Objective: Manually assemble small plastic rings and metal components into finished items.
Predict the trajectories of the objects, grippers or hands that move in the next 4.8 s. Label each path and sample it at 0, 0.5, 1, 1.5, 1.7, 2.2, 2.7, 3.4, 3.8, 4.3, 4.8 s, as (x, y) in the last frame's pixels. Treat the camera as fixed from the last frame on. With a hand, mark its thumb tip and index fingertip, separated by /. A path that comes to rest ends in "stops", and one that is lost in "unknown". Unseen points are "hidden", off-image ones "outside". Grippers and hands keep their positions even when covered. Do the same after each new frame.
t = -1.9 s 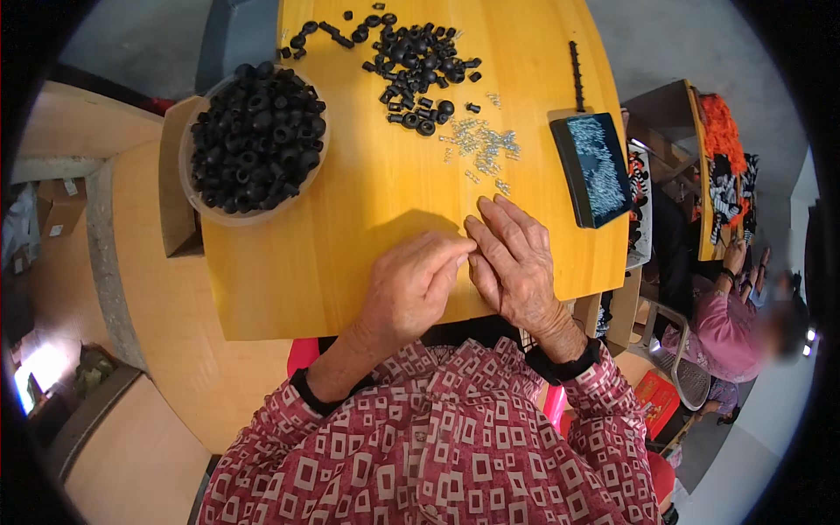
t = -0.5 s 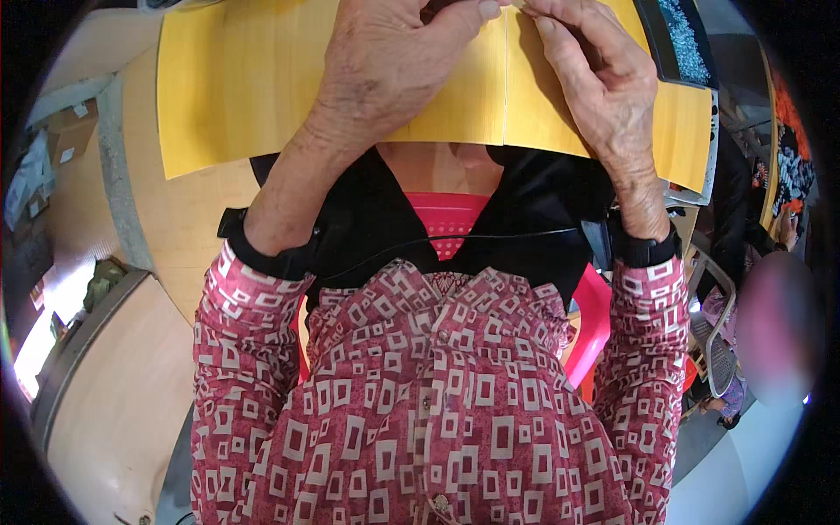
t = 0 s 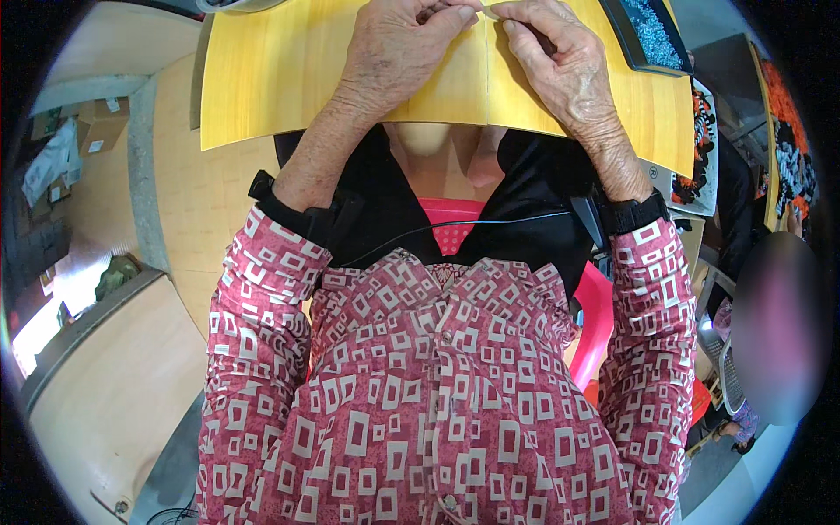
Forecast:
left hand: (474, 4)/(472, 8) (470, 0)/(466, 5) (469, 1)/(467, 9) (470, 9)/(473, 7) (474, 7)/(476, 4) (475, 7)/(477, 5) (476, 8)/(475, 5) (474, 13)/(471, 13) (494, 29)/(491, 26) (530, 11)/(536, 15) (688, 215)/(675, 202)
right hand: (515, 19)/(508, 6) (510, 15)/(502, 4) (504, 22)/(493, 9) (505, 22)/(496, 10) (506, 19)/(499, 9) (510, 19)/(504, 8) (510, 17)/(504, 7) (530, 38)/(520, 16) (448, 208)/(449, 204) (425, 204)/(428, 204) (391, 198)/(395, 199)

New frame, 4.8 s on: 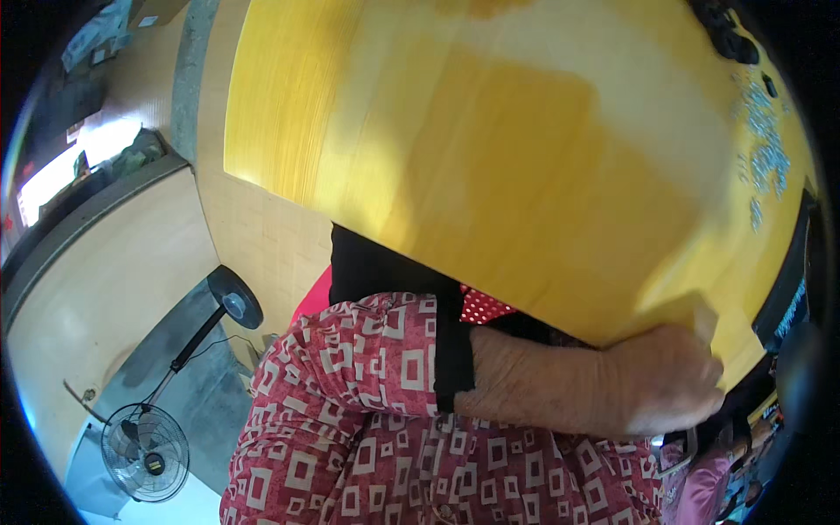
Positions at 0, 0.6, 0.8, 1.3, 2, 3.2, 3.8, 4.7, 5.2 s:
left hand: (681, 421)/(682, 402) (640, 372)/(639, 350) (641, 366)/(640, 345) (668, 383)/(669, 357) (618, 464)/(622, 439) (398, 379)/(415, 364) (435, 399)/(461, 385) (417, 391)/(447, 376) (410, 369)/(437, 360)
right hand: (452, 197)/(456, 197) (349, 169)/(354, 168) (350, 164)/(355, 163) (366, 145)/(372, 144) (478, 187)/(486, 185) (537, 223)/(546, 221) (553, 227)/(562, 220) (530, 186)/(533, 184) (532, 184)/(527, 178)

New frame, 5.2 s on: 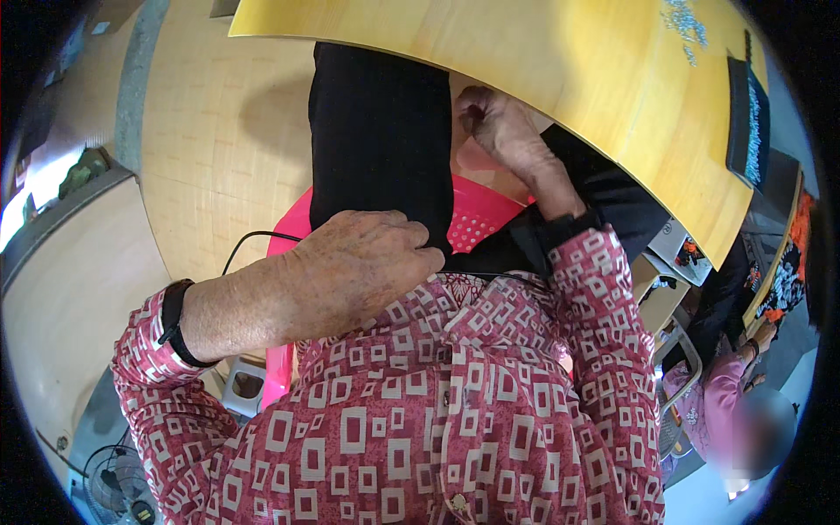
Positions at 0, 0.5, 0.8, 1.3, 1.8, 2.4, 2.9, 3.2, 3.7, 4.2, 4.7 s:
left hand: (391, 284)/(420, 265) (393, 245)/(415, 231) (395, 242)/(422, 231) (388, 244)/(421, 232) (399, 249)/(420, 232) (400, 252)/(415, 233) (413, 247)/(423, 231) (383, 189)/(400, 163) (267, 78)/(283, 66) (256, 89)/(267, 82) (187, 68)/(195, 63)
right hand: (475, 112)/(469, 110) (594, 118)/(586, 92) (731, 77)/(733, 57) (730, 118)/(729, 107) (673, 129)/(669, 115) (661, 115)/(661, 102) (663, 118)/(663, 103) (661, 125)/(661, 110) (663, 115)/(663, 103) (662, 114)/(662, 101) (662, 149)/(664, 134)

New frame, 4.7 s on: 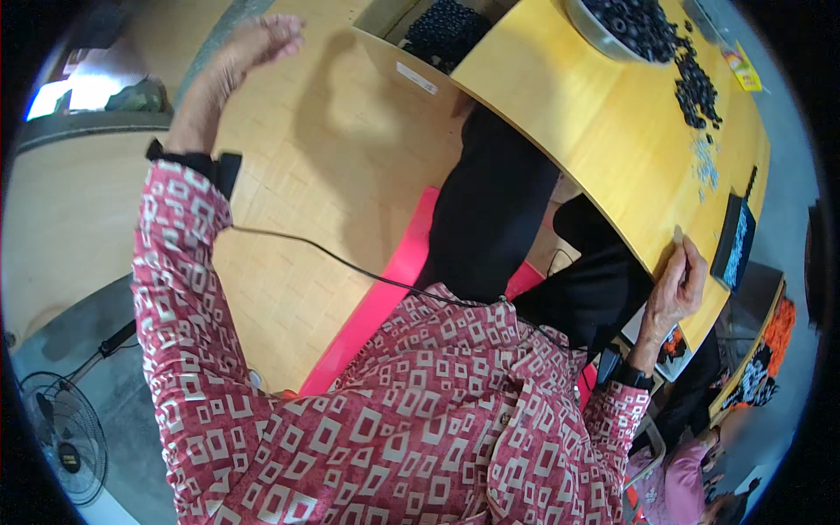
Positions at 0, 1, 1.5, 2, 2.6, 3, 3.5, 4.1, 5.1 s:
left hand: (296, 23)/(304, 23) (366, 129)/(366, 122) (386, 120)/(387, 112) (385, 118)/(393, 114) (349, 116)/(354, 113) (395, 55)/(425, 50) (718, 141)/(709, 130) (651, 151)/(670, 136) (665, 138)/(670, 108)
right hand: (683, 253)/(687, 241) (696, 302)/(700, 287) (703, 315)/(705, 301) (714, 283)/(716, 279) (694, 281)/(698, 260) (679, 265)/(688, 245) (674, 266)/(690, 245) (682, 409)/(688, 402) (607, 379)/(612, 372)

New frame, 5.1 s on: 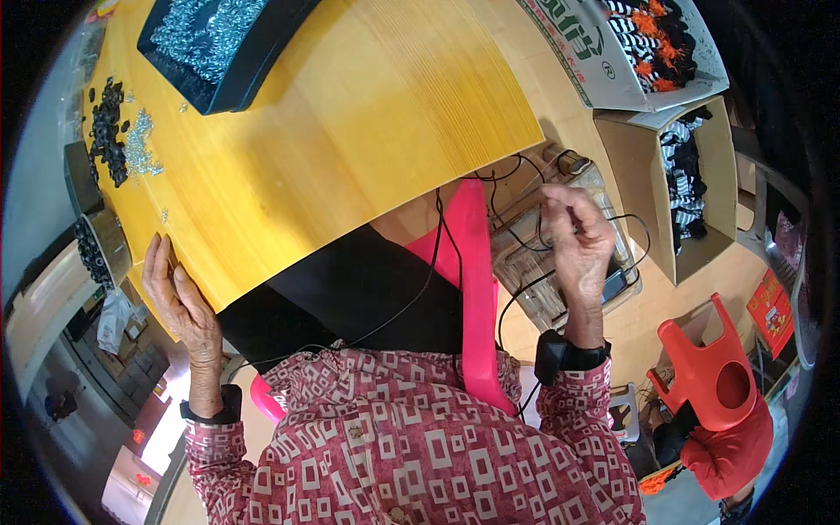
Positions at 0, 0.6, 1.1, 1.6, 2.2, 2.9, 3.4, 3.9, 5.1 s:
left hand: (176, 267)/(166, 237) (173, 276)/(162, 243) (207, 249)/(192, 221) (234, 230)/(213, 206) (215, 251)/(210, 230) (223, 251)/(226, 237) (213, 223)/(213, 205) (199, 61)/(195, 53) (195, 220)/(205, 194)
right hand: (553, 204)/(548, 192) (560, 216)/(557, 206) (570, 211)/(560, 200) (560, 232)/(549, 225) (518, 246)/(504, 238) (378, 225)/(359, 218) (217, 83)/(206, 80) (259, 116)/(245, 113) (213, 232)/(182, 223)

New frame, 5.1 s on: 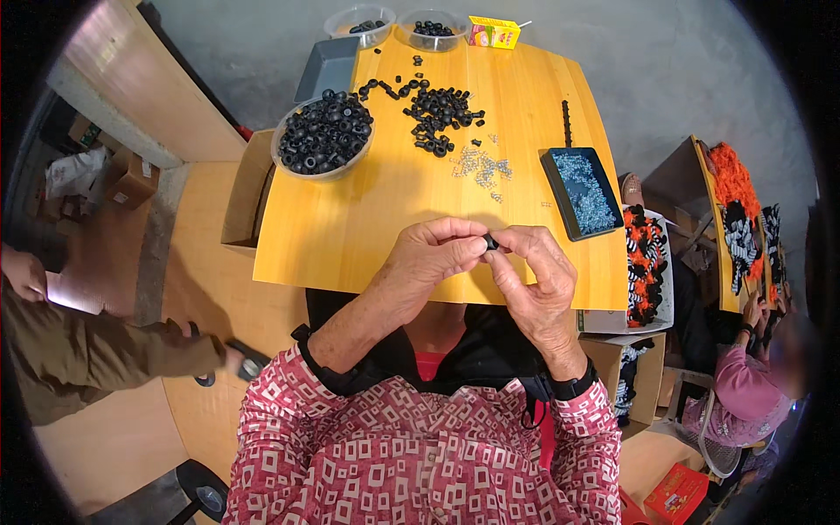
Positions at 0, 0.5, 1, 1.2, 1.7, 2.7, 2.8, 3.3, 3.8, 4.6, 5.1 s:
small black plastic ring piece: (490, 241) (489, 251) (469, 257) (472, 259) (469, 259) hidden hidden hidden hidden hidden hidden
small tangled metal springs: (545, 205) (545, 205) hidden hidden hidden (489, 283) (486, 282) (490, 277) (483, 284) (490, 292) (496, 293)
left hand: (473, 238)/(483, 233) (470, 249)/(483, 242) (460, 256)/(470, 248) (461, 258)/(471, 250) (459, 253)/(472, 245) (473, 287)/(481, 286) (471, 284)/(476, 285) (470, 276)/(478, 276) (474, 285)/(484, 289) (479, 299)/(485, 298) (465, 288)/(486, 281)
right hand: (493, 255)/(498, 236) (491, 263)/(497, 241) (560, 224)/(563, 202) (572, 208)/(572, 193) (539, 220)/(538, 214) (501, 295)/(502, 282) (501, 298)/(500, 285) (503, 296)/(503, 286) (497, 300)/(496, 283) (505, 305)/(504, 294) (505, 308)/(508, 297)

